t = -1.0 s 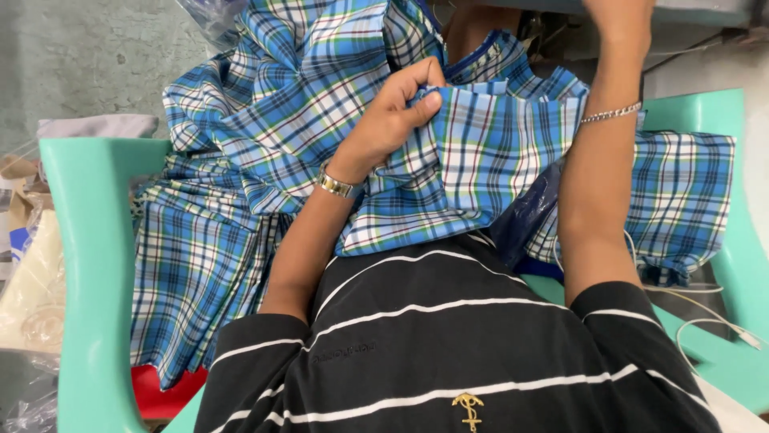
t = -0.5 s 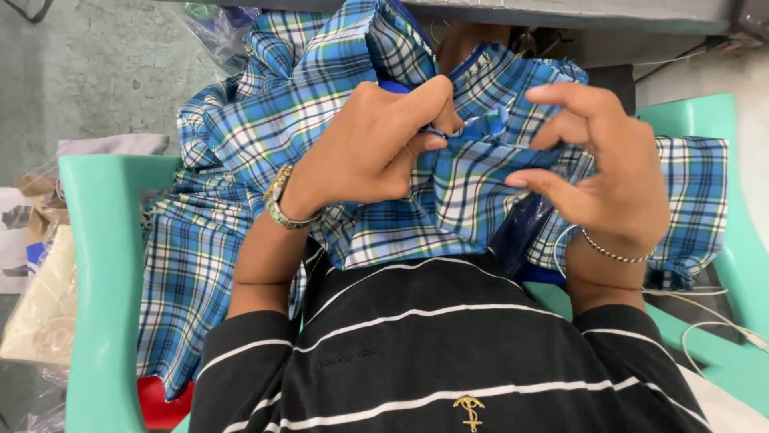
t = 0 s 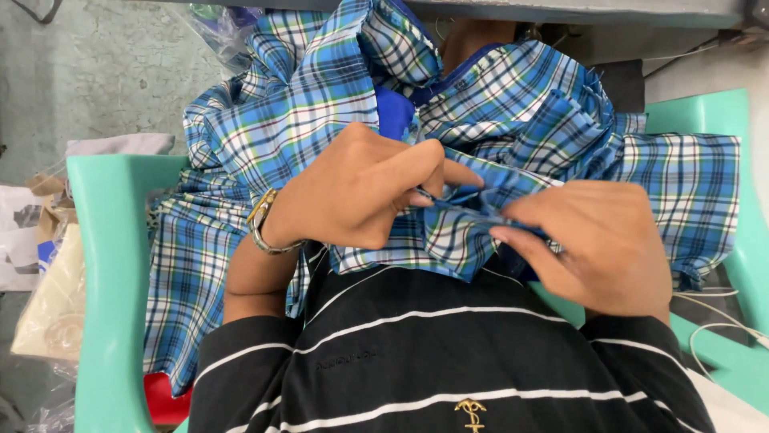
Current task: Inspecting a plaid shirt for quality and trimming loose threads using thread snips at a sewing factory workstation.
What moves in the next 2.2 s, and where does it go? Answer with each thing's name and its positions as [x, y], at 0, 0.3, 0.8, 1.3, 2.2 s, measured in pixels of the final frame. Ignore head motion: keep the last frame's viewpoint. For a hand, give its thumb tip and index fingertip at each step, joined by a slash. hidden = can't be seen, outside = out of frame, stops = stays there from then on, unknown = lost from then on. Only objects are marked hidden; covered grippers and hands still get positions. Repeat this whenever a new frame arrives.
left hand: [415, 174]/[413, 192] [416, 218]/[402, 230] [415, 225]/[405, 226] [404, 213]/[401, 226] [390, 177]/[415, 208]
right hand: [489, 238]/[509, 221] [478, 291]/[496, 265] [477, 273]/[506, 243] [489, 240]/[512, 236] [495, 213]/[523, 220]

